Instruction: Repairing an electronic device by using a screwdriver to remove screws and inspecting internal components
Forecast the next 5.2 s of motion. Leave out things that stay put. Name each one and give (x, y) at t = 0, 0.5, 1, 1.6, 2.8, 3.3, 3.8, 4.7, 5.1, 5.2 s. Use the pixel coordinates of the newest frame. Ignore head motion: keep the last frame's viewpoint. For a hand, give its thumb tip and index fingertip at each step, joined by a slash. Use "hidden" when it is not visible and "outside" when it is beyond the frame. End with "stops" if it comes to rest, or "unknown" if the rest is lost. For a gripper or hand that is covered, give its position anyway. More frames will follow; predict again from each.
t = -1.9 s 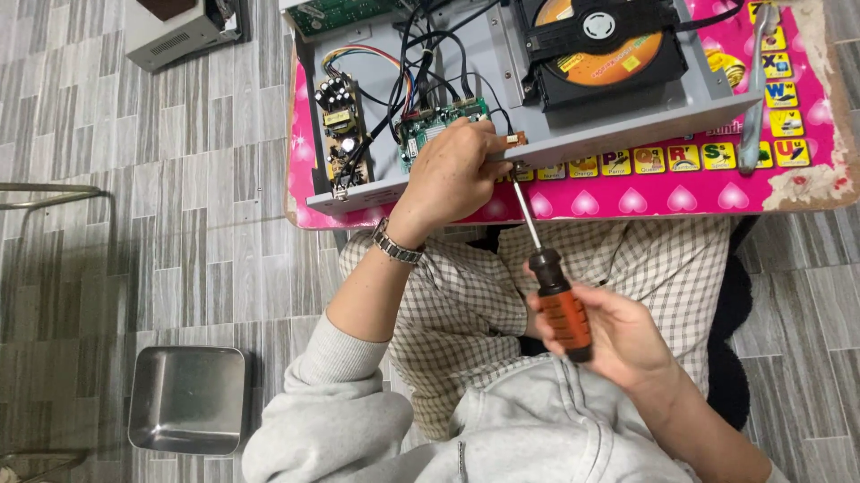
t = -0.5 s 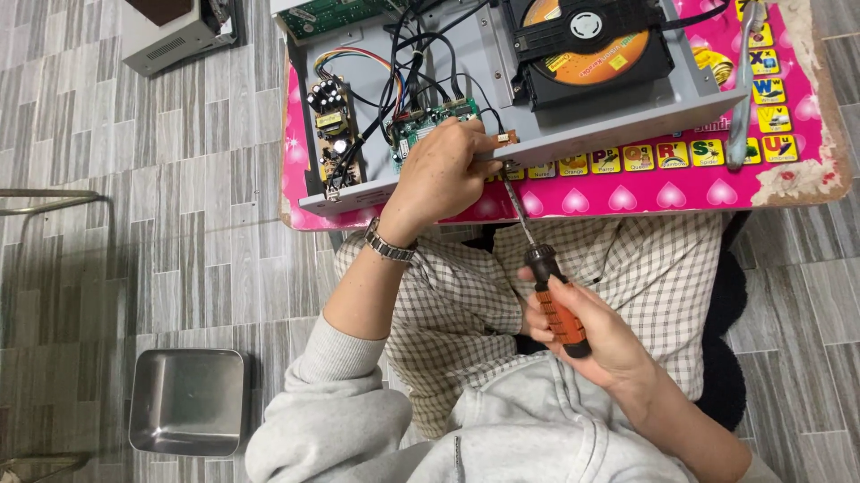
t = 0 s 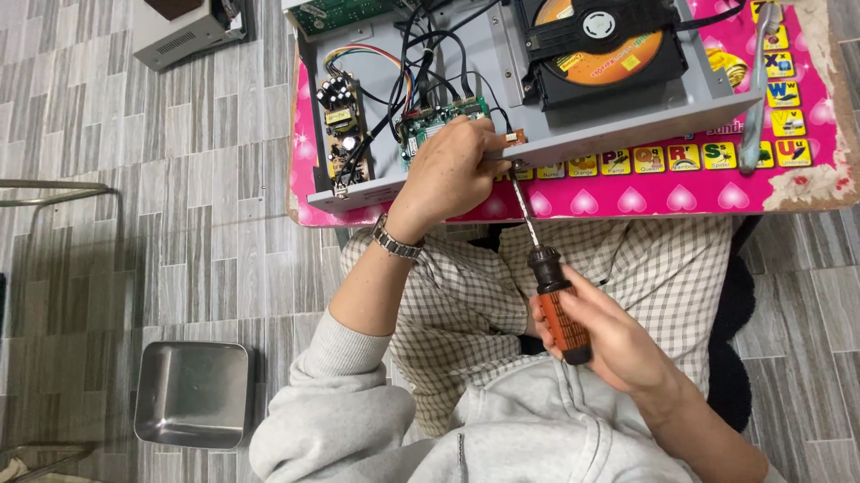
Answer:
orange and black screwdriver: (548, 274) (535, 271) (521, 263) (510, 278) (518, 279) (522, 277) (529, 281) (519, 274) (515, 279) (509, 276)
left hand: (504, 168)/(495, 170) (499, 169)/(492, 134) (533, 319)/(509, 278) (535, 317)/(491, 296) (503, 292)/(539, 293) (509, 291)/(542, 298) (519, 283)/(541, 291) (524, 283)/(532, 288) (537, 289)/(523, 288) (527, 284)/(518, 290)
right hand: (561, 294)/(535, 270) (542, 305)/(532, 270) (539, 305)/(525, 265) (529, 175)/(516, 143) (526, 163)/(522, 157) stops

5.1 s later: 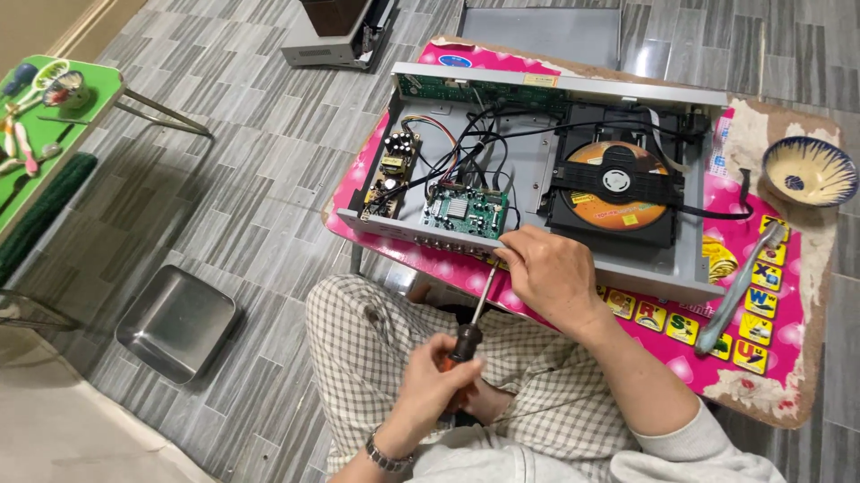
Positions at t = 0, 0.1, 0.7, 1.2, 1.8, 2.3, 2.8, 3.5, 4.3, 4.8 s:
orange and black screwdriver: (465, 346) (460, 341) (472, 338) (478, 339) stops
left hand: (477, 363)/(469, 357) (470, 354)/(463, 356) (467, 340)/(475, 354) (489, 360)/(485, 352) (471, 345)/(468, 347) (487, 358)/(487, 343) (462, 325)/(494, 346) (466, 330)/(484, 346) (461, 324)/(487, 344) (481, 332)/(486, 341)

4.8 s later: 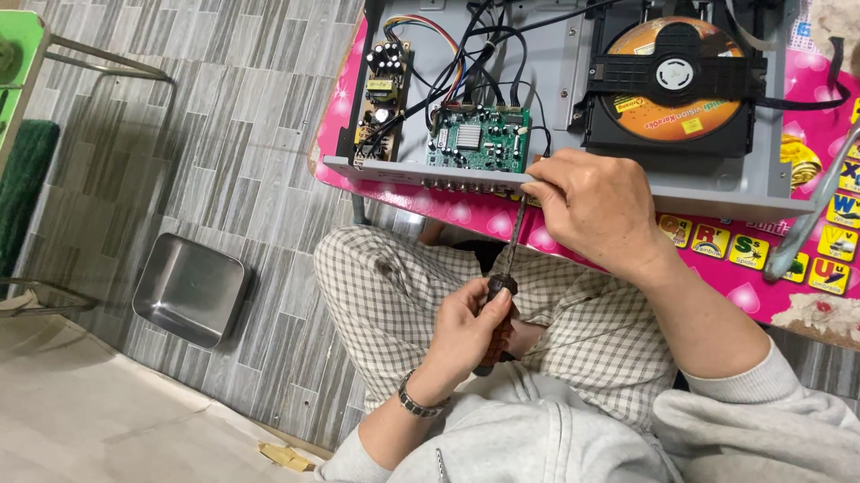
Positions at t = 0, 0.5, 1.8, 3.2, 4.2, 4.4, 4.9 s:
orange and black screwdriver: (501, 290) (506, 288) (469, 286) (487, 287) stops
left hand: (504, 290)/(510, 296) (486, 280)/(512, 275) (464, 318)/(439, 298) (474, 307)/(487, 303) (465, 295)/(495, 295) (493, 333)/(467, 299) (487, 343)/(469, 297)

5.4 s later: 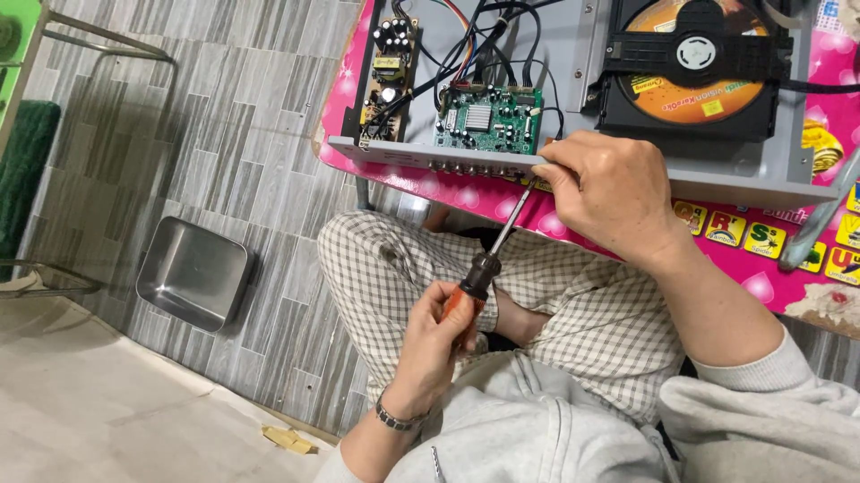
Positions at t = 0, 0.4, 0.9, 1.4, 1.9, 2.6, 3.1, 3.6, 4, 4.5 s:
orange and black screwdriver: (482, 271) (484, 273) (485, 272) (496, 275) stops
left hand: (469, 303)/(467, 296) (488, 301)/(468, 290) (475, 285)/(477, 274) (485, 292)/(494, 294) (474, 276)/(500, 278) (480, 290)/(487, 286) (481, 281)/(497, 285) (483, 280)/(505, 282) (485, 285)/(502, 277) (495, 297)/(490, 282)

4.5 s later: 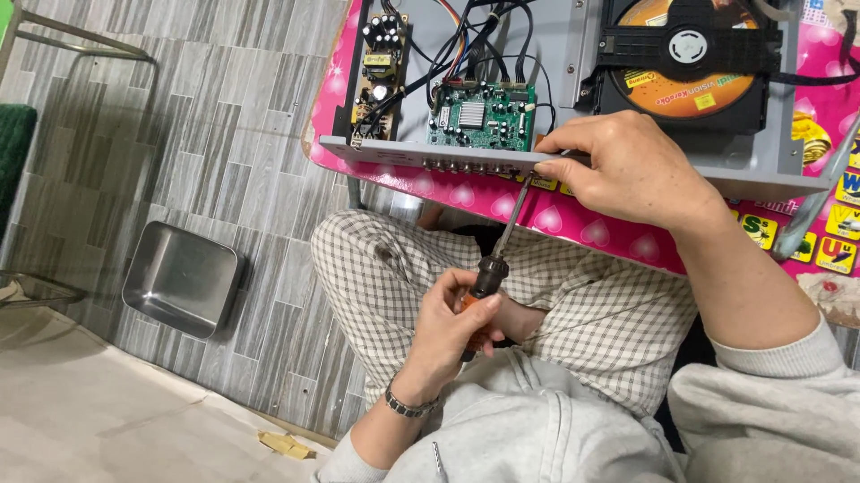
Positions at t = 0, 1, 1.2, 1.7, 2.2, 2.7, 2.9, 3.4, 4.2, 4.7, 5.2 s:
orange and black screwdriver: (490, 274) (489, 274) (490, 274) (492, 275) (496, 276) (500, 281) (508, 285) (503, 286) (517, 312) (499, 301) (440, 328)
small metal screw: hidden hidden hidden hidden hidden (539, 181) (540, 185) (542, 182) (603, 227) hidden hidden
left hand: (491, 298)/(485, 283) (490, 302)/(479, 282) (473, 283)/(487, 277) (477, 287)/(486, 286) (479, 285)/(491, 282) (486, 292)/(500, 294) (471, 277)/(509, 294) (502, 320)/(507, 294) (508, 355)/(507, 315) (495, 338)/(493, 299) (418, 348)/(441, 322)
right hand: (548, 168)/(539, 168) (546, 167)/(537, 161) (548, 166)/(538, 160) (549, 168)/(540, 164) (551, 172)/(544, 162) (549, 242)/(541, 215) (531, 235)/(521, 204) (557, 223)/(542, 192) (617, 223)/(591, 222) outside (745, 97)/(730, 86)

